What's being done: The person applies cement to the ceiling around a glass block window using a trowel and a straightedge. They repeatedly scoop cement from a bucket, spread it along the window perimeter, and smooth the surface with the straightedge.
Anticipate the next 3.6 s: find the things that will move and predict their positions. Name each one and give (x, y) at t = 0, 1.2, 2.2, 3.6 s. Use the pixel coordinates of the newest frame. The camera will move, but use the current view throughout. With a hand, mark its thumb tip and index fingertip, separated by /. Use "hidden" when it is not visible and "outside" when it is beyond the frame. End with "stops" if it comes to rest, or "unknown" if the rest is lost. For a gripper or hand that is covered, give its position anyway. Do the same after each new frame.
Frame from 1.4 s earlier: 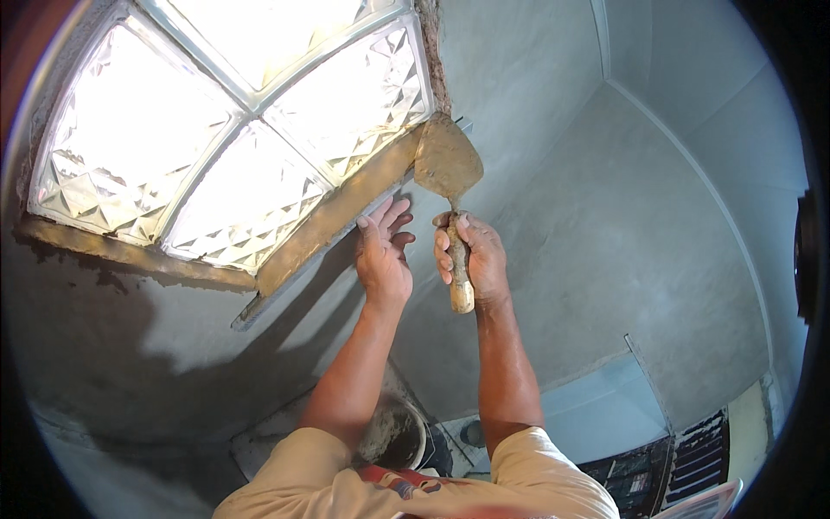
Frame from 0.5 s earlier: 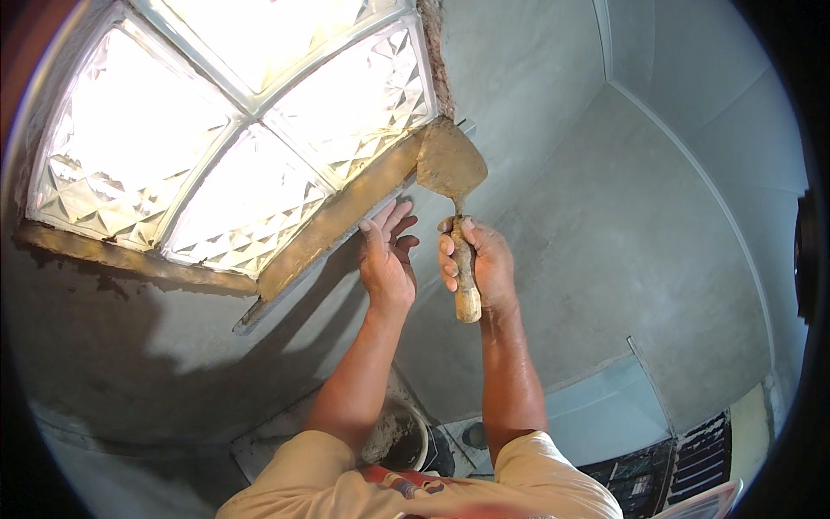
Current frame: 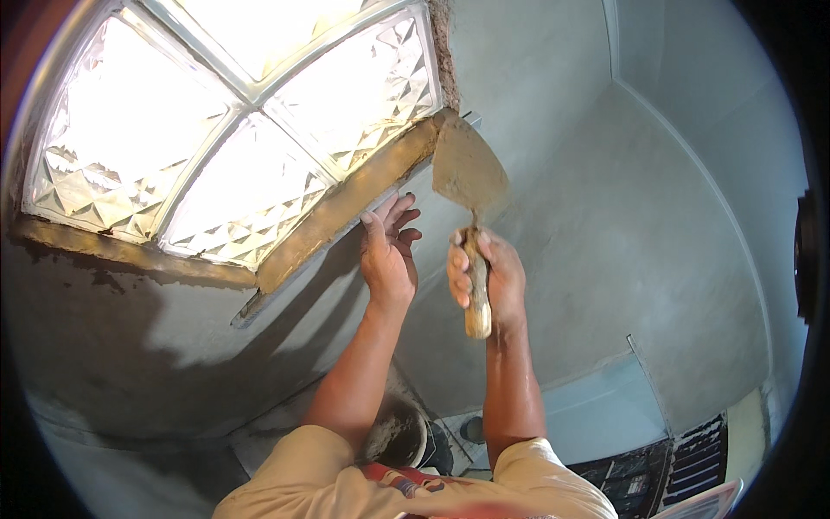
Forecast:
pointed trowel with wooden handle: (472, 197) (463, 192) (338, 303) (493, 193)
right hand: (487, 233)/(457, 243) (475, 223)/(443, 235) (370, 313)/(368, 329) (515, 219)/(494, 236)

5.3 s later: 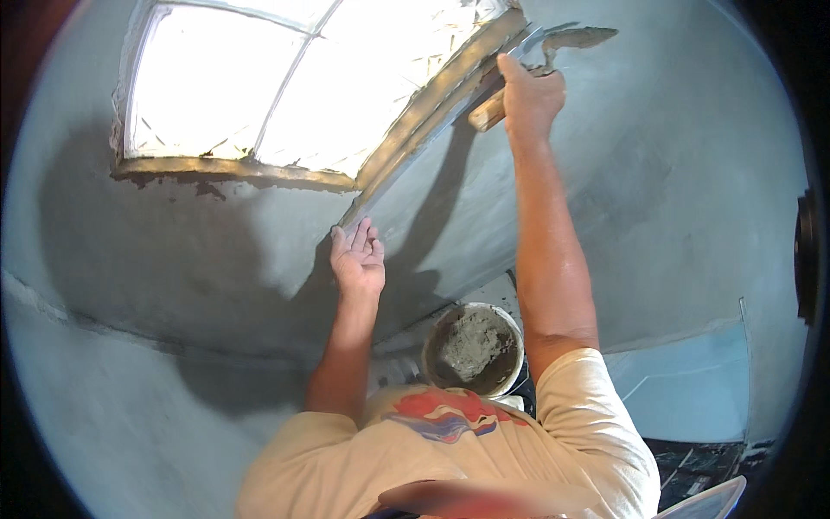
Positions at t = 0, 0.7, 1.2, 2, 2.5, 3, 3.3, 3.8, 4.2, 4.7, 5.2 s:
pointed trowel with wooden handle: (555, 47) (531, 119) (511, 88) (535, 77) (537, 67) (553, 71) (529, 73) (514, 81) (497, 98) (479, 117) (462, 144)
metal straightedge bar: (425, 136) (382, 252) (369, 275) (373, 276) (383, 275) (382, 276) (380, 282) (382, 285) (380, 294) (370, 299) (368, 305)
left hand: (334, 226)/(356, 221) (287, 321)/(303, 312) (295, 346)/(301, 338) (310, 348)/(310, 343) (317, 349)/(313, 344) (297, 346)/(307, 338) (290, 347)/(303, 339) (289, 350)/(303, 340) (289, 353)/(301, 343) (290, 354)/(300, 348) (291, 359)/(301, 352)
right hand: (502, 56)/(522, 66) (522, 156)/(523, 161) (515, 124)/(519, 134) (536, 112)/(539, 124) (539, 100)/(544, 117) (550, 104)/(545, 123) (545, 99)/(540, 121) (536, 103)/(537, 127) (519, 121)/(522, 144) (499, 142)/(507, 161) (478, 169)/(489, 183)

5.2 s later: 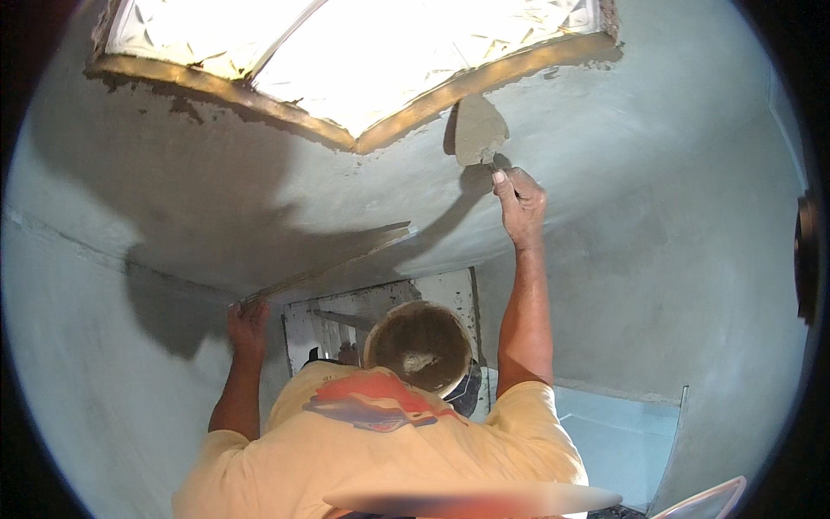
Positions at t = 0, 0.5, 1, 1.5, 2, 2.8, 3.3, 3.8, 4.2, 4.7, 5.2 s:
pointed trowel with wooden handle: (484, 143) (447, 158) (413, 180) (377, 191) (361, 203) (349, 201) (337, 241) (473, 311) (483, 352) (494, 354) (420, 355)
metal straightedge bar: (327, 269) (325, 270) (318, 271) (311, 270) (307, 276) (304, 289) (300, 291) (321, 280) (357, 285) (367, 301) (367, 301)
left hand: (235, 302)/(247, 298) (234, 308)/(244, 304) (232, 311)/(242, 308) (227, 313)/(236, 309) (222, 319)/(233, 314) (222, 324)/(231, 321) (222, 320)/(231, 316) (234, 294)/(242, 289) (241, 282)/(257, 276) (246, 271)/(259, 273) (246, 270)/(259, 271)
right hand: (491, 176)/(496, 193) (456, 192)/(465, 208) (427, 211)/(437, 220) (396, 220)/(405, 226) (378, 228)/(385, 233) (361, 225)/(366, 230) (361, 266)/(367, 280) (489, 346)/(486, 358) (493, 395)/(489, 395) (486, 380)/(480, 390) (423, 395)/(426, 393)

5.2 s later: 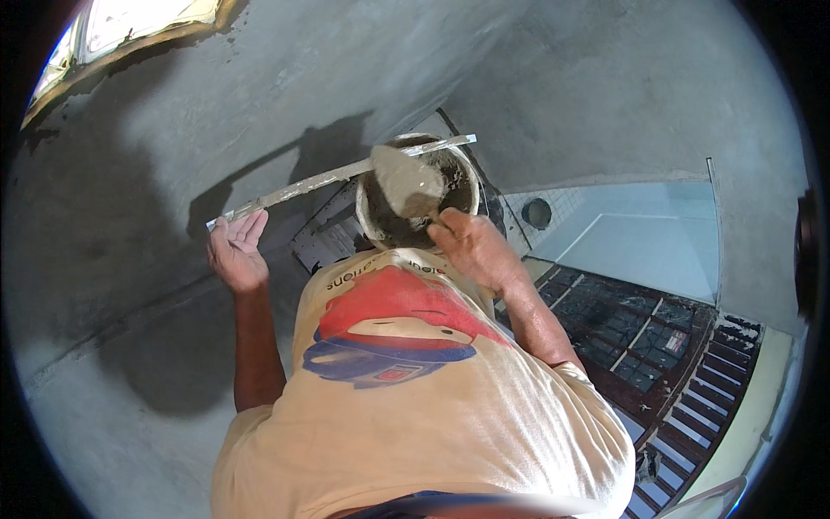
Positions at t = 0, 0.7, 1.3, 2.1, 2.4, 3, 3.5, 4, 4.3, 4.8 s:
pointed trowel with wooden handle: (415, 191) (354, 207) (462, 172) (463, 187) (390, 200) (442, 188) (416, 185) (407, 191) (507, 146) (488, 161)
metal straightedge bar: (340, 174) (315, 182) (314, 186) (329, 185) (319, 190) (329, 185) (334, 177) (338, 173) (345, 194) (373, 189)
left hand: (217, 221)/(230, 215) (224, 218)/(234, 211) (227, 229)/(224, 202) (232, 231)/(232, 200) (237, 232)/(235, 200) (236, 228)/(238, 198) (237, 220)/(243, 202) (241, 213)/(246, 201) (245, 208)/(248, 201) (256, 190)/(256, 194)
right hand: (438, 228)/(443, 227) (387, 252)/(402, 256) (494, 201)/(499, 216) (497, 203)/(505, 221) (443, 223)/(457, 237) (469, 220)/(469, 235) (443, 223)/(441, 224) (443, 232)/(447, 226) (500, 184)/(506, 187) (504, 206)/(501, 213)

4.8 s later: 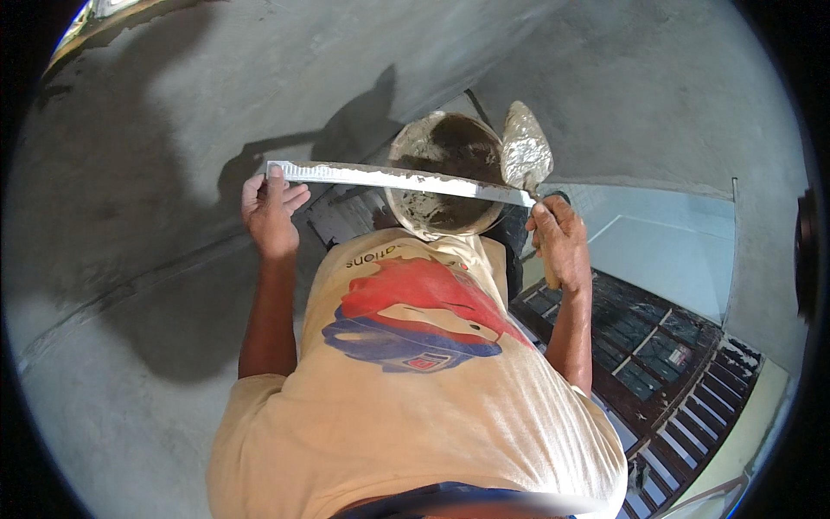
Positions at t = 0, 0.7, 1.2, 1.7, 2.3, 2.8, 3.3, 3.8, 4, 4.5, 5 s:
pointed trowel with wooden handle: (527, 161) (507, 220) (397, 197) (426, 132) (510, 153) (497, 189) (465, 202) (394, 172) (440, 148) (499, 117) (531, 148)
metal straightedge bar: (403, 179) (396, 174) (381, 175) (368, 174) (379, 174) (379, 175) (371, 169) (315, 132) (392, 182) (316, 167) (212, 196)
left hand: (276, 172)/(276, 175) (259, 157)/(259, 166) (264, 156)/(263, 167) (267, 161)/(265, 155) (257, 149)/(258, 130) (255, 140)/(269, 122) (268, 136)/(264, 97) (281, 126)/(266, 76) (282, 123)/(267, 73) (143, 137)/(126, 81) (121, 161)/(92, 115)
right hand: (539, 211)/(533, 216) (518, 254)/(522, 264) (436, 249)/(453, 250) (472, 190)/(478, 198) (497, 220)/(513, 199) (483, 231)/(499, 222) (492, 239)/(497, 242) (452, 259)/(466, 234) (510, 218)/(518, 187) (557, 164)/(559, 139) (543, 197)/(545, 185)

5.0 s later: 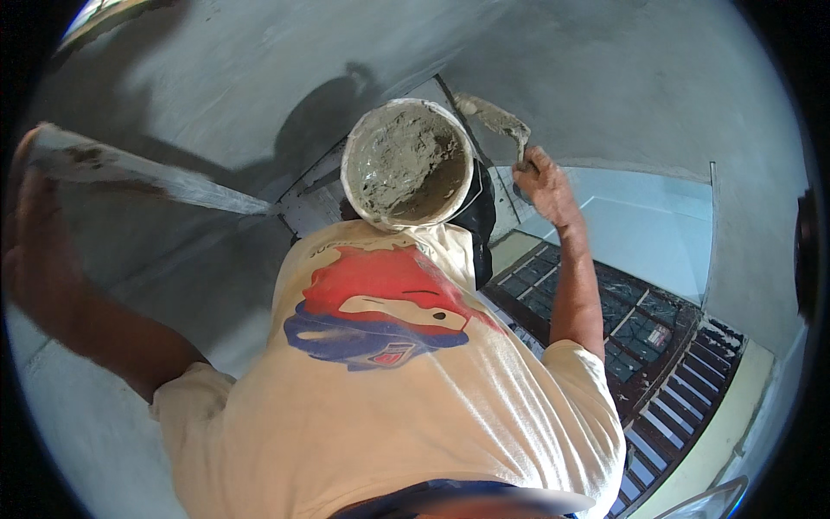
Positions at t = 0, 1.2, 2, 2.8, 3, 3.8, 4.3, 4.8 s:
pointed trowel with wooden handle: (503, 123) (495, 182) (476, 176) (488, 134) (477, 164) (461, 160) (453, 166) (457, 172)
metal straightedge bar: (153, 179) hidden (268, 209) (283, 209) (283, 215) (255, 194) (220, 122) hidden
right hand: (515, 174)/(517, 162) (523, 199)/(520, 184) (499, 190)/(509, 202) (536, 136)/(525, 129) (528, 150)/(519, 151) (498, 172)/(497, 168) (490, 187)/(487, 183) (455, 80)/(459, 78)

